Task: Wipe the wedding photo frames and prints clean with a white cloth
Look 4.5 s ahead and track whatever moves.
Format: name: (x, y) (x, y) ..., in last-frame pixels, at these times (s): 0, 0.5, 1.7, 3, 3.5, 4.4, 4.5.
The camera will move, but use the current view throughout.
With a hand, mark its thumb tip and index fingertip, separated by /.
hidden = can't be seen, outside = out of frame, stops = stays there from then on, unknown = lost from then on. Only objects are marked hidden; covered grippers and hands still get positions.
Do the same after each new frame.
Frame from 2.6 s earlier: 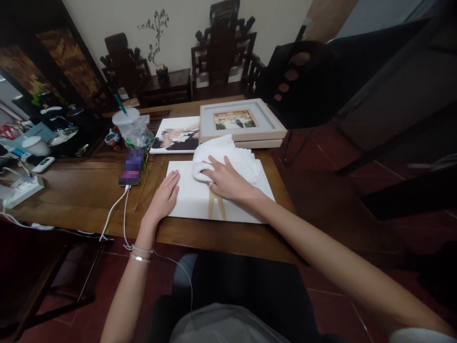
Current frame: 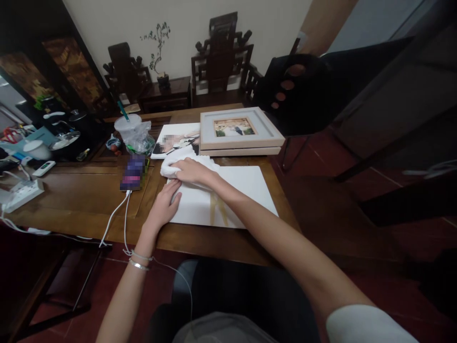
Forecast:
white cloth: (186, 163) (254, 175) (271, 229) (238, 171) (244, 216) (228, 207) (221, 177)
right hand: (177, 175)/(170, 175) (262, 193)/(245, 192) (299, 268)/(282, 275) (223, 188)/(211, 180) (250, 245)/(232, 247) (223, 238)/(206, 231) (217, 202)/(204, 195)

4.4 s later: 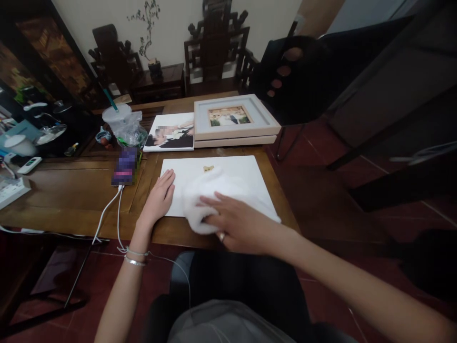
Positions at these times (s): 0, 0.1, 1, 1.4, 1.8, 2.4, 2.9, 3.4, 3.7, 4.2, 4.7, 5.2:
white cloth: (223, 198) (216, 168) (212, 163) (190, 199) (209, 164) (208, 155) (258, 199) (239, 152) (247, 174) (246, 175) (257, 195) (241, 161)
left hand: (174, 186)/(179, 174) (174, 186)/(179, 173) (174, 185)/(179, 174) (158, 173)/(164, 165) (175, 183)/(177, 175) stops
right hand: (218, 229)/(201, 223) (211, 194)/(199, 187) (196, 185)/(189, 177) (185, 235)/(176, 231) (206, 184)/(193, 183) (205, 166)/(197, 165) (271, 229)/(258, 235) (239, 152)/(234, 158) (251, 189)/(239, 186) (255, 189)/(243, 188) (265, 231)/(244, 229) (242, 171)/(231, 171)

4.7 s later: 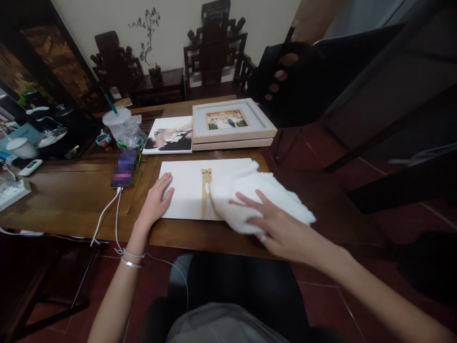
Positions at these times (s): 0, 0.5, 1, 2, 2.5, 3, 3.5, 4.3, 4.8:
white cloth: (253, 197) (238, 164) (248, 221) (222, 192) (215, 199) (205, 164) (195, 199) (219, 159) (257, 200)
left hand: (174, 188)/(176, 177) (174, 189)/(176, 177) (175, 189)/(177, 177) (173, 188)/(177, 176) (173, 188)/(177, 176) (172, 186)/(175, 175) (166, 181)/(175, 176) (173, 189)/(177, 179) (173, 188)/(177, 178)
right hand: (262, 234)/(242, 231) (240, 174)/(229, 173) (252, 258)/(231, 258) (224, 216)/(203, 215) (205, 235)/(194, 228) (191, 185)/(182, 179) (206, 218)/(195, 226) (220, 161)/(215, 166) (273, 222)/(263, 224)

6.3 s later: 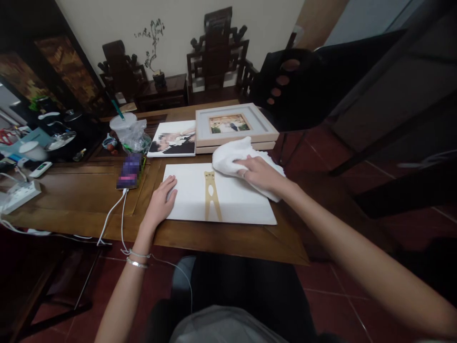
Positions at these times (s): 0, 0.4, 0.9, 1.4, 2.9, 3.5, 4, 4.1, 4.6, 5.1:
white cloth: (243, 162) (268, 228) (242, 166) (251, 219) (226, 190) (220, 163) (216, 211) (218, 190) (210, 204) (210, 167)
right hand: (238, 171)/(228, 171) (284, 268)/(265, 269) (232, 176)/(223, 179) (270, 251)/(256, 259) (225, 223)/(208, 215) (208, 182)/(197, 176) (230, 244)/(207, 241) (223, 219)/(202, 214) (213, 236)/(195, 229) (198, 188)/(189, 182)

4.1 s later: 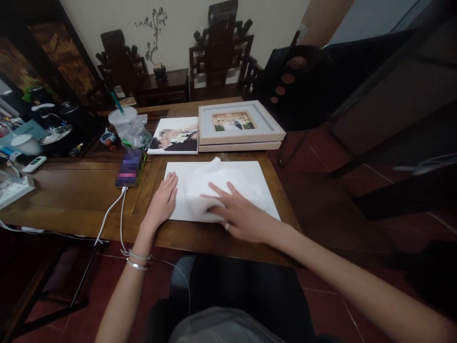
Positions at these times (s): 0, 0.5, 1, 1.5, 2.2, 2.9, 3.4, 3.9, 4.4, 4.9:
white cloth: (221, 191) (213, 204) (213, 166) (209, 208) (197, 164) (264, 209) (242, 159) (266, 220) (243, 158) (268, 224)
right hand: (226, 220)/(204, 214) (216, 238)/(196, 230) (200, 188)/(190, 181) (213, 239)/(196, 240) (183, 167)/(180, 168) (273, 239)/(260, 238) (241, 161)/(248, 166) (275, 248)/(265, 249) (239, 156)/(247, 161) (273, 254)/(261, 257)

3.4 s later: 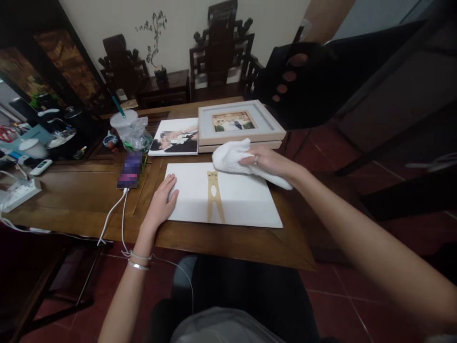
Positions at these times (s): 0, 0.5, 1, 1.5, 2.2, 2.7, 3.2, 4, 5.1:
white cloth: (241, 159) (265, 221) (242, 158) (267, 225) (267, 222) (266, 220) (237, 166) (232, 167) (225, 191)
right hand: (240, 161)/(248, 167) (274, 249)/(264, 249) (238, 156)/(247, 161) (271, 255)/(260, 258) unknown

